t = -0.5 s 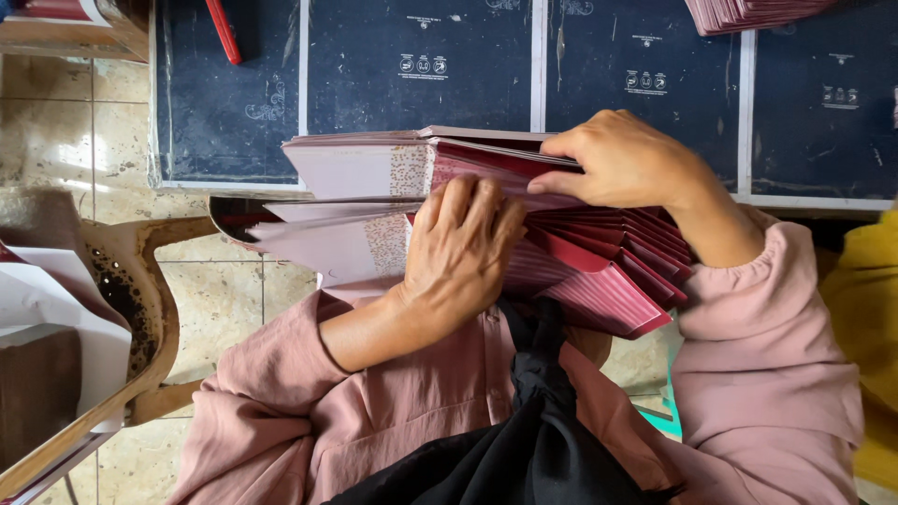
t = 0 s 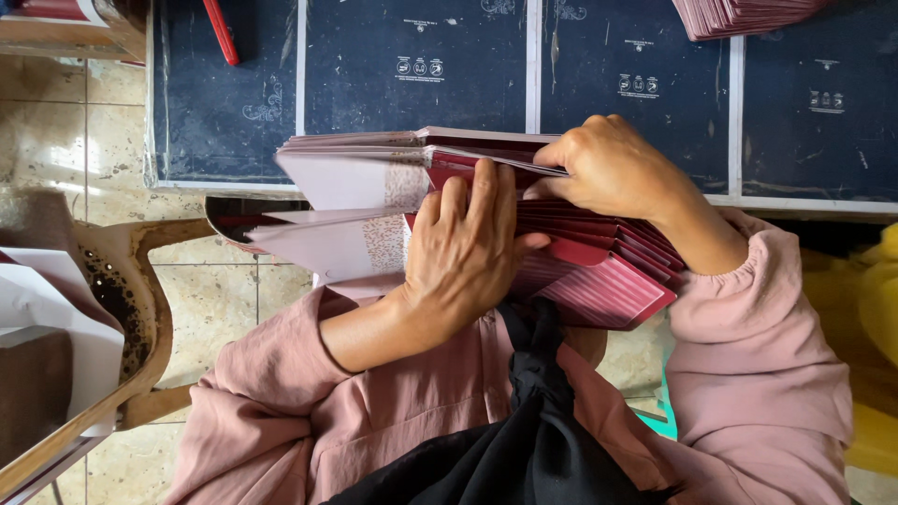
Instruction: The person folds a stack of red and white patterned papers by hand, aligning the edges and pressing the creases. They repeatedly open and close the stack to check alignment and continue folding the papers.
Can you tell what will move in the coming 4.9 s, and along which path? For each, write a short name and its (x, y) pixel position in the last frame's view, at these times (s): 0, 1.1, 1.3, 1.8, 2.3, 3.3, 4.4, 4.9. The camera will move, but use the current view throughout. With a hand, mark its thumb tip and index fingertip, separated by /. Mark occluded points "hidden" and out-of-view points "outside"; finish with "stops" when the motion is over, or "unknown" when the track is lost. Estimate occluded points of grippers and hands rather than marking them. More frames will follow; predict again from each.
left hand: (555, 237)/(503, 167) (552, 235)/(501, 173) (553, 240)/(500, 221) (550, 241)/(500, 220) (552, 245)/(502, 218) (566, 257)/(503, 210) (567, 271)/(499, 202) (563, 270)/(497, 187)
right hand: (523, 194)/(560, 184) (529, 191)/(564, 189) (534, 183)/(545, 188) (529, 188)/(553, 187) (528, 188)/(560, 182) (520, 193)/(558, 185) (525, 203)/(552, 192) (518, 198)/(539, 194)

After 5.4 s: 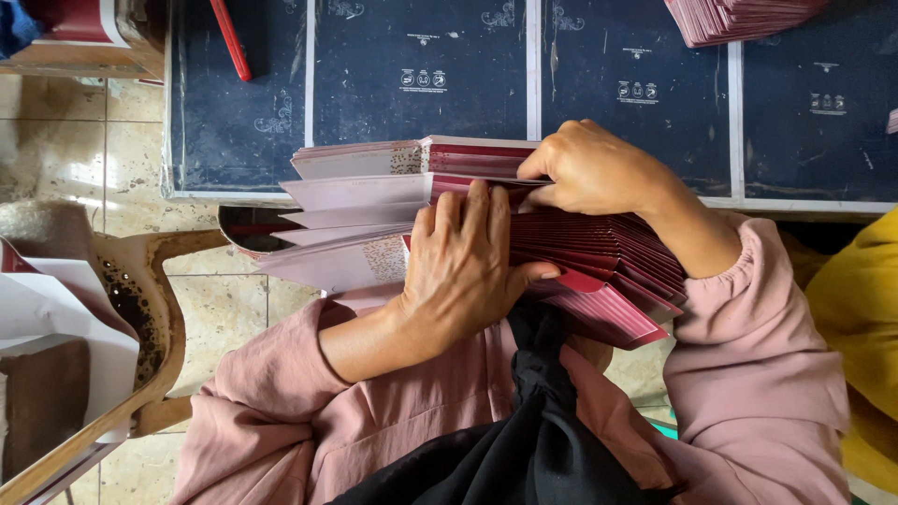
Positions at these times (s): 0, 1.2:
left hand: (561, 271)/(496, 193) (565, 276)/(496, 221)
right hand: (519, 204)/(555, 193) (532, 200)/(542, 213)

